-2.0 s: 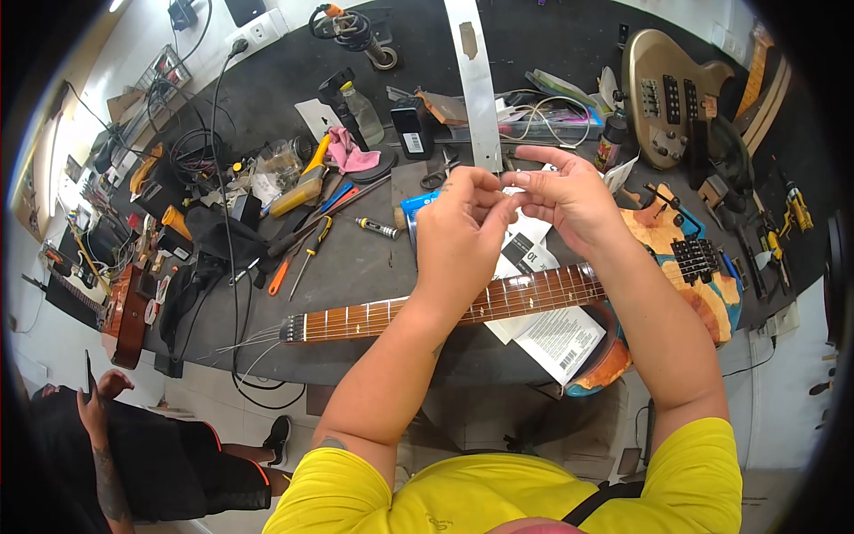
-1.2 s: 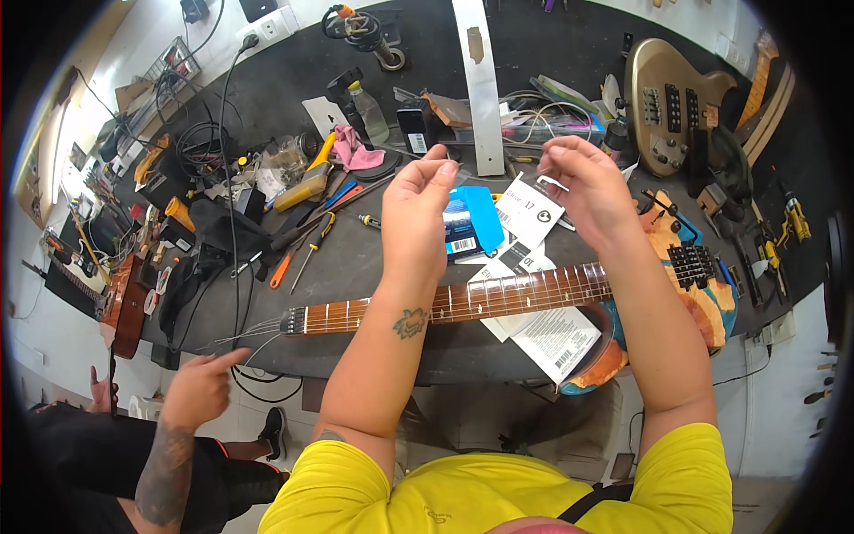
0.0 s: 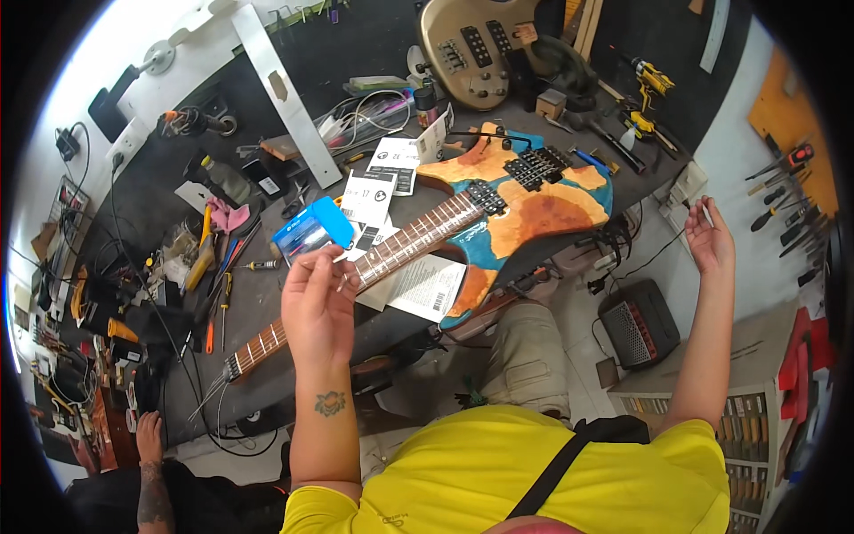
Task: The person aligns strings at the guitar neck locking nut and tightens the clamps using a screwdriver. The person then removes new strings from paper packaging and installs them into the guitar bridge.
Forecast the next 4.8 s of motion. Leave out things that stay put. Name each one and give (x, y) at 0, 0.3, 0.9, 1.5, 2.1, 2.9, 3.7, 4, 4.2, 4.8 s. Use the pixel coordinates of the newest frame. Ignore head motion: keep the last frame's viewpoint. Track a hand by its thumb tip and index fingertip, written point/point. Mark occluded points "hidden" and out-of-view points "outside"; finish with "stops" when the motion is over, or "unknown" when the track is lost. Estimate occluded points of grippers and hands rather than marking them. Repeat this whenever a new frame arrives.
thin metal guitar string: (527, 260) (552, 260) (599, 302) (620, 289) (547, 253) (515, 259) (507, 253) (502, 251) stops
left hand: (317, 256)/(324, 252) (374, 301)/(380, 296) (444, 389)/(446, 391) (439, 392)/(440, 391) (446, 416)/(452, 394) (458, 416)/(461, 391) (460, 416)/(466, 390) (462, 413)/(465, 388) (459, 410)/(462, 385) (462, 399)/(466, 372)
right hand: (709, 198)/(701, 195) (728, 191)/(723, 187) (762, 126)/(758, 126) (782, 112)/(779, 111) (627, 111)/(622, 104) (570, 145)/(565, 140) (560, 146)/(555, 140) stops

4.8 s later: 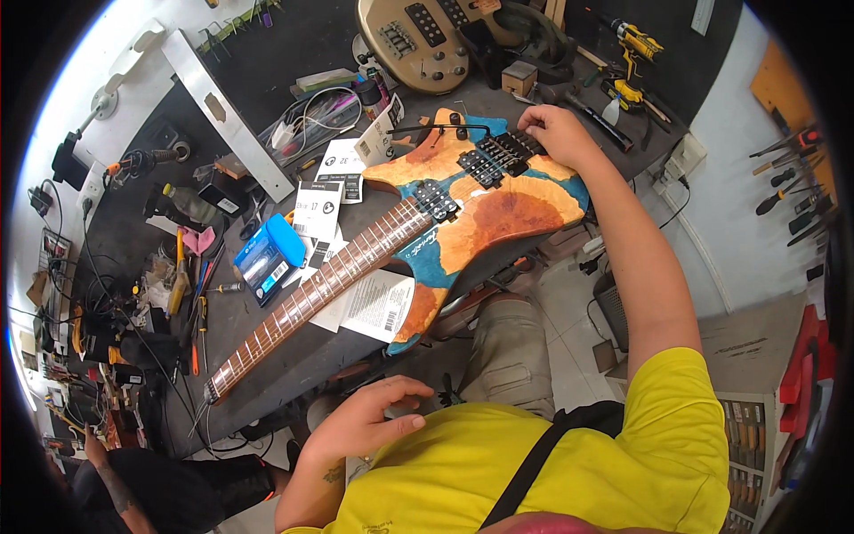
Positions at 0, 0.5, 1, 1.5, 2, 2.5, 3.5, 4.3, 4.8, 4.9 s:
thin metal guitar string: (460, 260) (438, 244) (433, 245) (433, 245) (434, 245) (439, 233) (434, 233) stops
left hand: (422, 420)/(429, 390) (350, 377)/(361, 346) (323, 364)/(345, 334) (323, 364)/(346, 334) (321, 365)/(346, 334) (316, 360)/(340, 332) stops

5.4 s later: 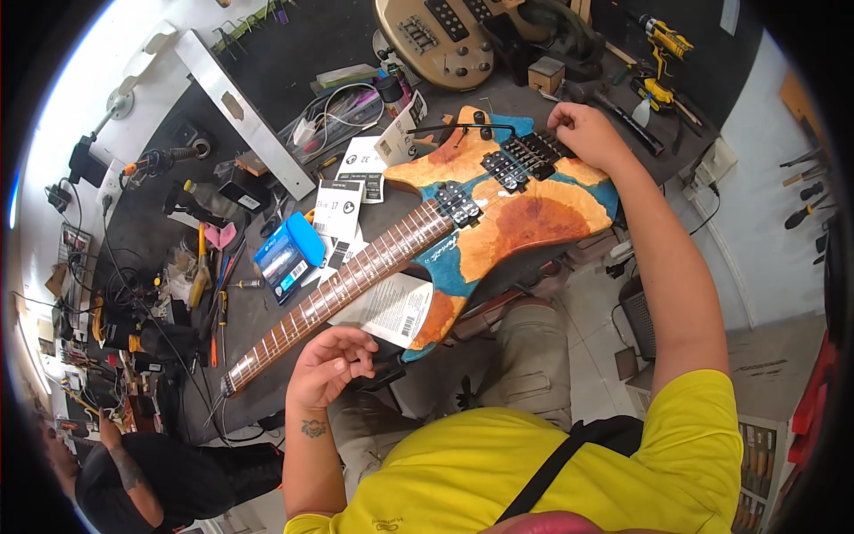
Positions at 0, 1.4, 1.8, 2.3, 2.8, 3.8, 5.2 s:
thin metal guitar string: (451, 240) (338, 266) (386, 233) (451, 193) (457, 193) (467, 192) (474, 193)
small silver and black screwdriver: (251, 283) (251, 283) (278, 210) (357, 74) (487, 78) (490, 93) (504, 116)
left hand: (340, 360)/(361, 333) (212, 328)/(211, 321) (237, 283)/(239, 275) (368, 79)/(367, 72) (492, 84)/(480, 53) (499, 90)/(483, 65) (506, 102)/(496, 105)

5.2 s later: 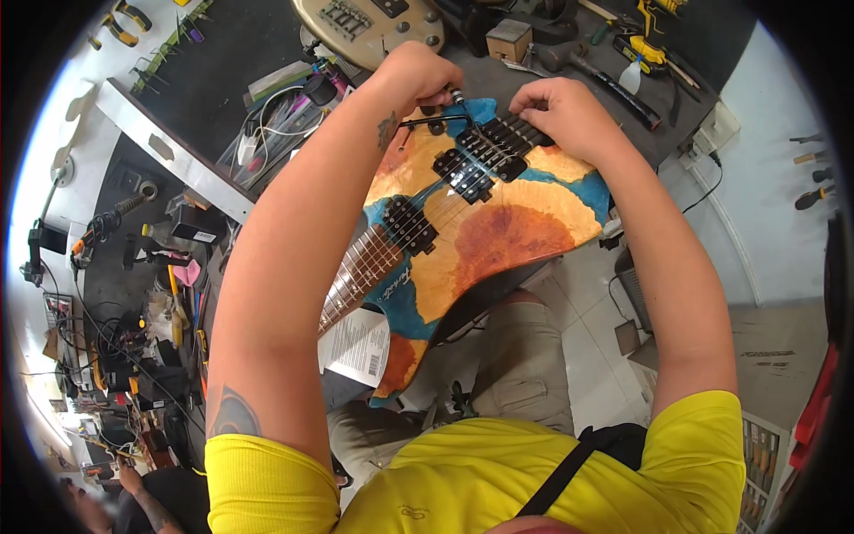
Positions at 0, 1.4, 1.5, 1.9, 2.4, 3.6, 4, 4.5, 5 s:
thin metal guitar string: (434, 194) (432, 195) (432, 194) (396, 213) (485, 131) (306, 280) (261, 365) (278, 346) (249, 386)
small silver and black screwdriver: (458, 97) hidden hidden hidden (272, 193) stops
left hand: (458, 79)/(448, 85) (386, 48)/(376, 53) (352, 62)/(348, 60) (267, 137)/(265, 128) (444, 102)/(444, 88) (201, 387)/(201, 378) (194, 441)/(194, 438) (199, 450)/(199, 447) (193, 453)/(178, 438)
right hand: (524, 111)/(514, 106) (526, 109)/(514, 96) (526, 108)/(514, 96) (526, 104)/(520, 91) (524, 102)/(516, 91) (572, 76)/(561, 66) (451, 95)/(437, 79) (287, 328)/(281, 318) (244, 392)/(239, 384)

